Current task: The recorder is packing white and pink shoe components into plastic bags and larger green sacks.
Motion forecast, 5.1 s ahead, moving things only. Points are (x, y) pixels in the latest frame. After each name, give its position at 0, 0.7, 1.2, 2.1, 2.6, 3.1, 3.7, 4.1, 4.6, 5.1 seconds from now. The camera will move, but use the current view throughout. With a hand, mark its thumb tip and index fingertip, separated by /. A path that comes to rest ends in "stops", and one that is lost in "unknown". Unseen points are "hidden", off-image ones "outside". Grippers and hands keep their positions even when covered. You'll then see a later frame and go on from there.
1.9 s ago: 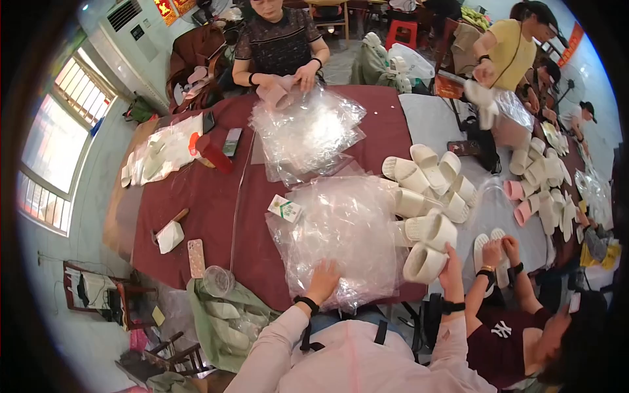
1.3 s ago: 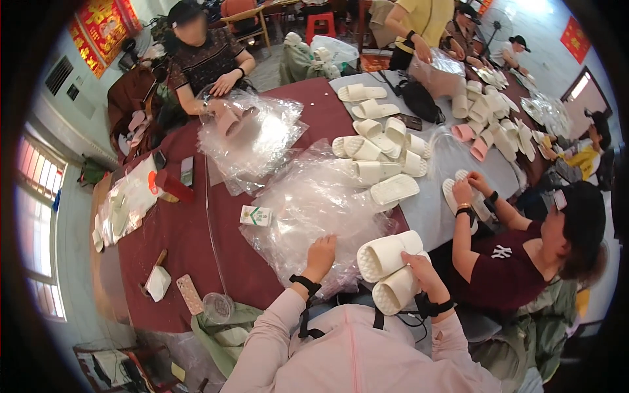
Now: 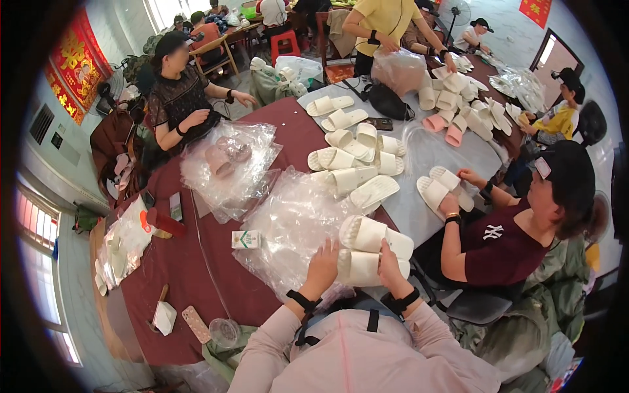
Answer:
pair of white slippers: (374, 252) (357, 244) (343, 231) (319, 236) (315, 236) (313, 243) (283, 279) (280, 367) (267, 388) (253, 375)
clear plastic bag: (300, 234) (316, 235) (319, 232) (303, 240) (303, 240) (322, 249) (292, 270) (279, 355) (264, 380) (261, 373)
green woven sack: (226, 356) (226, 356) (226, 356) (226, 356) (226, 356) (226, 356) (226, 356) outside (247, 392) (251, 379)
left hand: (332, 259)/(336, 240) (346, 260)/(351, 239) (316, 249)/(296, 234) (306, 256)/(312, 248) (305, 243)/(304, 230) (345, 263)/(336, 243) (287, 356)/(273, 356) (284, 381)/(276, 381) outside outside
right hand: (383, 241)/(372, 245) (382, 233)/(354, 234) (365, 230)/(347, 224) (343, 219)/(335, 217) (357, 248)/(367, 205) (364, 242)/(350, 229) (328, 240)/(327, 229) (285, 325)/(289, 319) (267, 363)/(271, 358) (289, 365)/(279, 355)

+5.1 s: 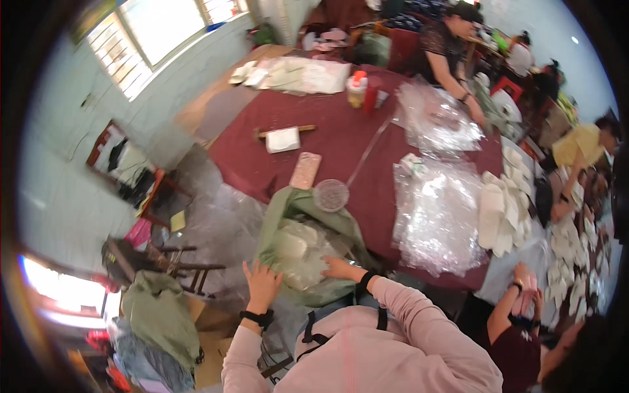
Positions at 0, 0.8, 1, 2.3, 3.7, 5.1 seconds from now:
pair of white slippers: (494, 216) (494, 216) (494, 220) (460, 271) (476, 241) (453, 232)
clear plastic bag: (439, 214) (439, 214) (439, 214) (448, 217) (462, 206) (460, 222)
left hand: (280, 276)/(273, 275) (380, 255)/(379, 252) (408, 253)/(406, 250) (417, 243)/(427, 232) (454, 241)/(471, 235) (445, 191)/(446, 195)
right hand: (321, 274)/(322, 260) (443, 253)/(447, 247) (467, 242)/(475, 234) (460, 276)/(452, 268) (447, 247)/(456, 245) (448, 263)/(446, 252)

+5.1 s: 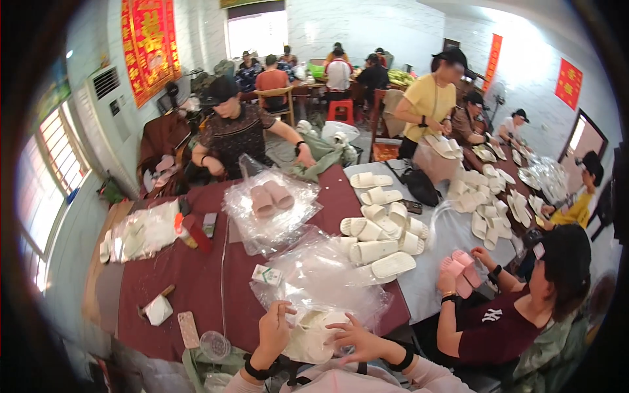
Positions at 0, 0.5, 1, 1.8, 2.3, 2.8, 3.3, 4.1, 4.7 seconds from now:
pair of white slippers: (316, 334) (318, 377) (298, 380) (276, 382) (258, 387) (245, 392) outside (244, 387) outside
clear plastic bag: (316, 322) (316, 374) (364, 382) (272, 390) (259, 387) (248, 392) outside (248, 388) outside
green woven sack: (211, 368) (211, 368) (211, 368) (211, 368) (211, 368) (211, 368) (211, 368) (239, 391) (235, 392)
left hand: (283, 307)/(289, 306) (323, 357)/(329, 346) (345, 385)/(347, 369) outside outside outside outside outside outside
right hand: (337, 354)/(330, 346) (332, 362)/(335, 357) (366, 365)/(363, 363) (285, 380)/(286, 380) outside outside outside outside outside

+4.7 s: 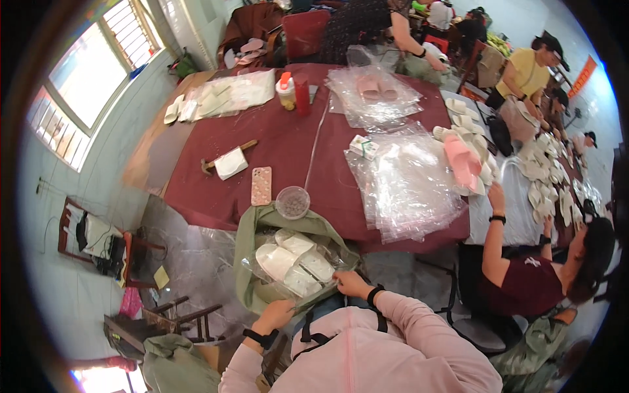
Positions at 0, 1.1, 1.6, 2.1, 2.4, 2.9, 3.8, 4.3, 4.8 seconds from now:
green woven sack: (293, 260) (266, 259) (263, 258) (258, 264) (255, 263) (258, 261) (266, 260) (269, 247) (264, 248)
phone in pink case: (260, 186) (260, 186) (260, 186) (260, 186) (260, 186) (260, 186) (269, 198) stops
left hand: (294, 310)/(293, 309) (247, 344)/(245, 345) (325, 248)/(313, 243) (342, 233)/(331, 223) (344, 230)/(336, 222) (273, 232)/(270, 223) (260, 224)/(258, 213) (276, 229)/(272, 233) (310, 269)/(306, 269)
right hand: (336, 287)/(334, 279) (331, 257)/(341, 264) (342, 249)/(349, 251) (294, 220)/(276, 195) (309, 219)/(288, 193) (292, 227)/(277, 209) (266, 214)/(261, 213) (313, 248)/(303, 239) (381, 261)/(378, 255)

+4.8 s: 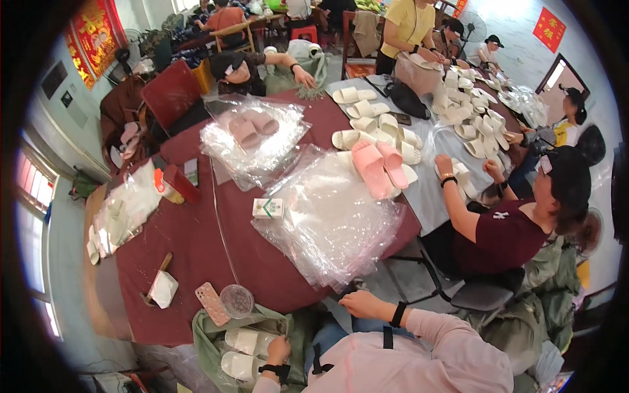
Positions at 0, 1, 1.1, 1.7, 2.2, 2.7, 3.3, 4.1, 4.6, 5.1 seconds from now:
green woven sack: (241, 349) (268, 361) (268, 359) (269, 348) (236, 363) (253, 353) (255, 352) (250, 353) (251, 350) (266, 340)
round clear plastic container: (236, 301) (236, 301) (236, 301) (236, 301) (236, 301) (236, 301) (236, 301) (248, 317) (241, 301) (242, 303)
left hand: (291, 340)/(287, 341) (315, 328)/(307, 330) (318, 326)/(310, 328) (276, 380)/(258, 385) outside (229, 392)/outside (234, 375)/(214, 378) (273, 325)/(251, 307) (266, 306)/(239, 292) (326, 348)/(315, 335)
right hand: (347, 308)/(341, 304) (356, 310)/(351, 307) (345, 318)/(340, 310) (328, 319)/(327, 314) (311, 305)/(304, 310) (311, 310)/(320, 308) (282, 318)/(280, 302) (270, 293)/(271, 293) (279, 303)/(278, 300) (331, 291)/(330, 287)

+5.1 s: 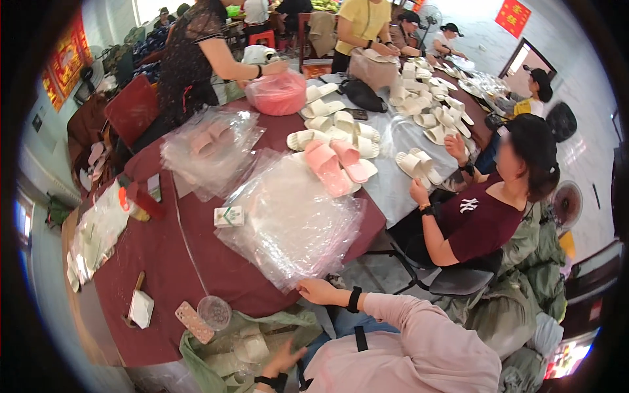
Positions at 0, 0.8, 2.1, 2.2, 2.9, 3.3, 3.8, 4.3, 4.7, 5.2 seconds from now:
pair of pink slippers: (334, 165) (334, 165) (332, 169) (331, 169) (344, 190) (352, 258) (354, 258) (364, 255) (357, 250) (350, 241)
clear plastic bag: (292, 218) (292, 218) (292, 218) (292, 218) (278, 225) (284, 218) (286, 219) (288, 218) (283, 218) (280, 215)
left hand: (306, 350)/(293, 338) (297, 359)/(292, 357) (305, 276)/(298, 265) (304, 274)/(297, 262) (316, 266)/(306, 254) (308, 255)/(305, 250) (306, 256)/(303, 255) (317, 255)/(318, 243) (312, 246)/(313, 236) (310, 235)/(306, 226)
right hand: (300, 292)/(299, 288) (324, 242)/(321, 240) (325, 182)/(325, 174) (324, 181)/(324, 173) (355, 198)/(348, 191) (366, 265)/(354, 260) (364, 264)/(354, 259) (371, 263)/(358, 258) (359, 261)/(351, 257) (352, 250)/(344, 246)

